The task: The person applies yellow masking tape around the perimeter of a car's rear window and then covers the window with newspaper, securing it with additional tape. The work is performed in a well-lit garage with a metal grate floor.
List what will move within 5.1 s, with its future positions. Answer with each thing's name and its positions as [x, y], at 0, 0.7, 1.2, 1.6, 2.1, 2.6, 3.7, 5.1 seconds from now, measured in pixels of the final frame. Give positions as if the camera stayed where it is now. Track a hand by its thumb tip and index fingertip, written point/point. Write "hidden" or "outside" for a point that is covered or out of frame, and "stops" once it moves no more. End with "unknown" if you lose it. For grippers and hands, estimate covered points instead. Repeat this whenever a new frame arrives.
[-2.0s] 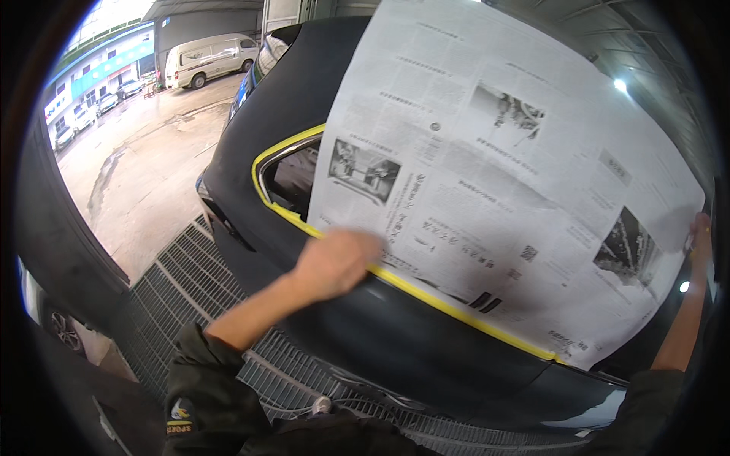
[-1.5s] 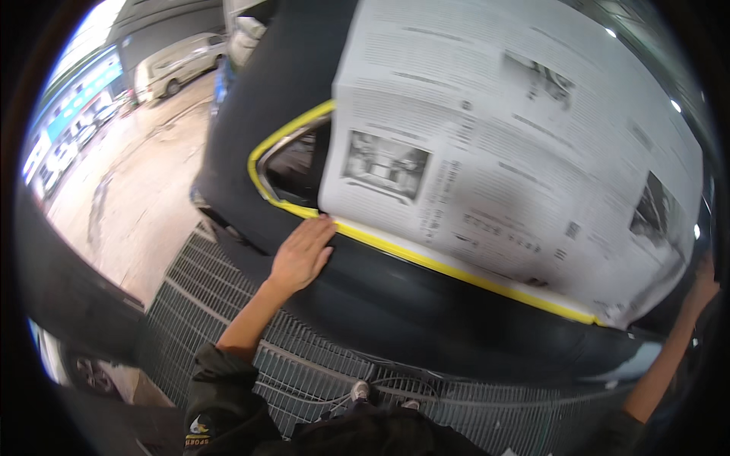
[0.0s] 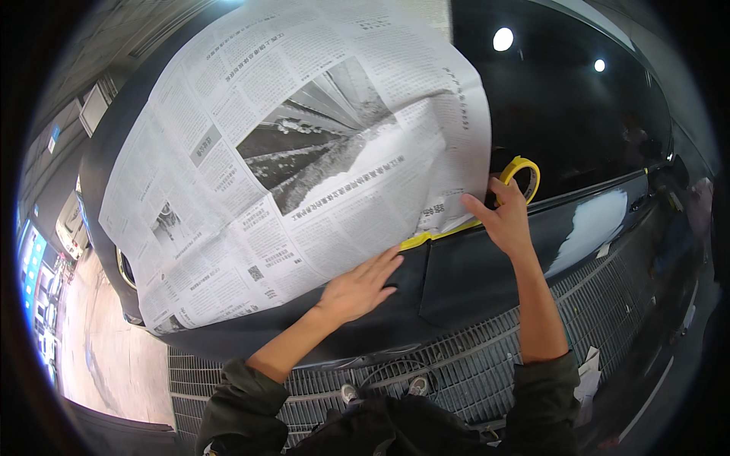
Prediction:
newspaper sheet: [274, 182] [245, 182] [235, 150] [236, 143] [245, 127] [239, 125] [163, 181] [218, 147]
yellow masking tape roll: [519, 182] outside outside outside outside outside hidden outside
left hand: [393, 292]/[397, 257] [245, 313]/[236, 294] [152, 298]/[157, 288] [124, 236]/[140, 232] [140, 203]/[146, 210] [137, 208]/[143, 215] [111, 228]/[113, 222] [138, 212]/[129, 192]
right hand: [465, 201]/[477, 190] [390, 12]/[408, 25] outside [500, 8]/[500, 15] outside outside outside outside

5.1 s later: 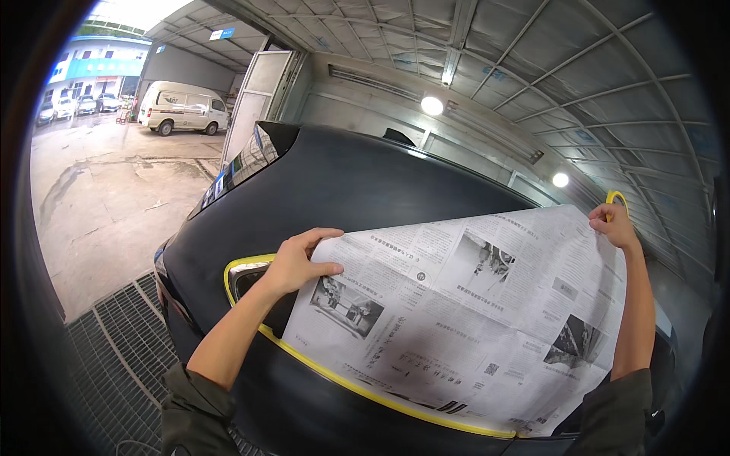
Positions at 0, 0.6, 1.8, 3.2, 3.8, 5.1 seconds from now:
newspaper sheet: [473, 313] [469, 320] [495, 348] [459, 329] [447, 323] [434, 323]
yellow masking tape roll: [617, 209] [545, 208] [674, 268] [611, 211] [534, 221] [540, 222]
left hand: [340, 268]/[340, 235] [342, 256]/[340, 230] [307, 319]/[313, 297] [331, 262]/[323, 261] [330, 257]/[323, 250] [329, 266]/[322, 260]
right hand: [592, 225]/[591, 218] [503, 260]/[505, 217] [661, 299]/[661, 286] [585, 241]/[590, 237] [490, 257]/[494, 251] [493, 254]/[506, 251]

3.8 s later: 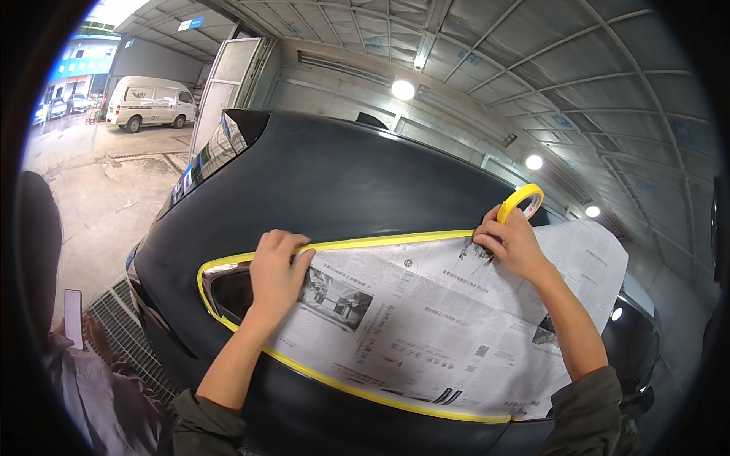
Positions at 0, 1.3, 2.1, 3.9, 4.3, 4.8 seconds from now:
newspaper sheet: [451, 319] [465, 316] [448, 329] [446, 324] stops
yellow masking tape roll: [520, 206] [526, 207] [469, 262] [371, 284] [437, 238] [440, 240]
left hand: [311, 251]/[304, 244] [311, 260]/[302, 254] [398, 295]/[401, 255] [341, 281]/[337, 266] [304, 254]/[298, 261] [299, 253]/[290, 259]
right hand: [476, 243]/[479, 236] [478, 240]/[491, 236] [429, 269]/[423, 251] [363, 303]/[353, 263] [396, 250]/[415, 252] [386, 246]/[406, 251]

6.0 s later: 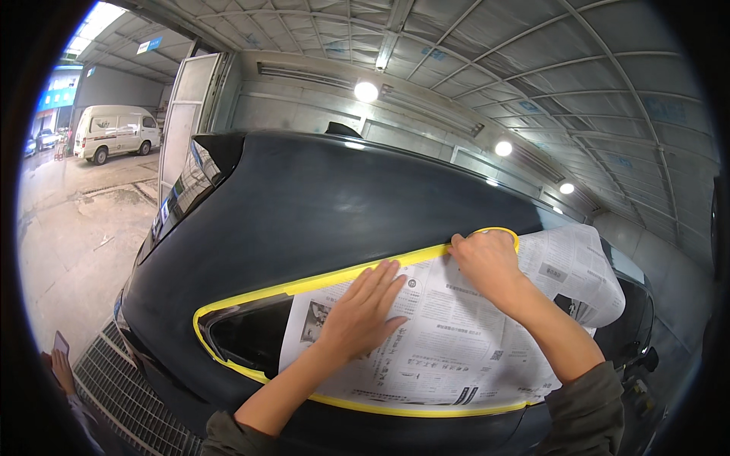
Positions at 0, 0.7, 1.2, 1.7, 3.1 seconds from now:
newspaper sheet: [445, 325] [445, 325] [437, 322] [437, 300] [427, 325]
yellow masking tape roll: [495, 242] [548, 243] [595, 291] [612, 312] [632, 281]
left hand: [404, 319]/[402, 276] [459, 295]/[466, 255] [290, 332]/[281, 292] [489, 271]/[490, 244] [548, 255]/[528, 252]
right hand: [455, 250]/[465, 250] [544, 239]/[539, 236] [593, 255]/[591, 247] [620, 280]/[605, 291] [626, 276]/[617, 283]

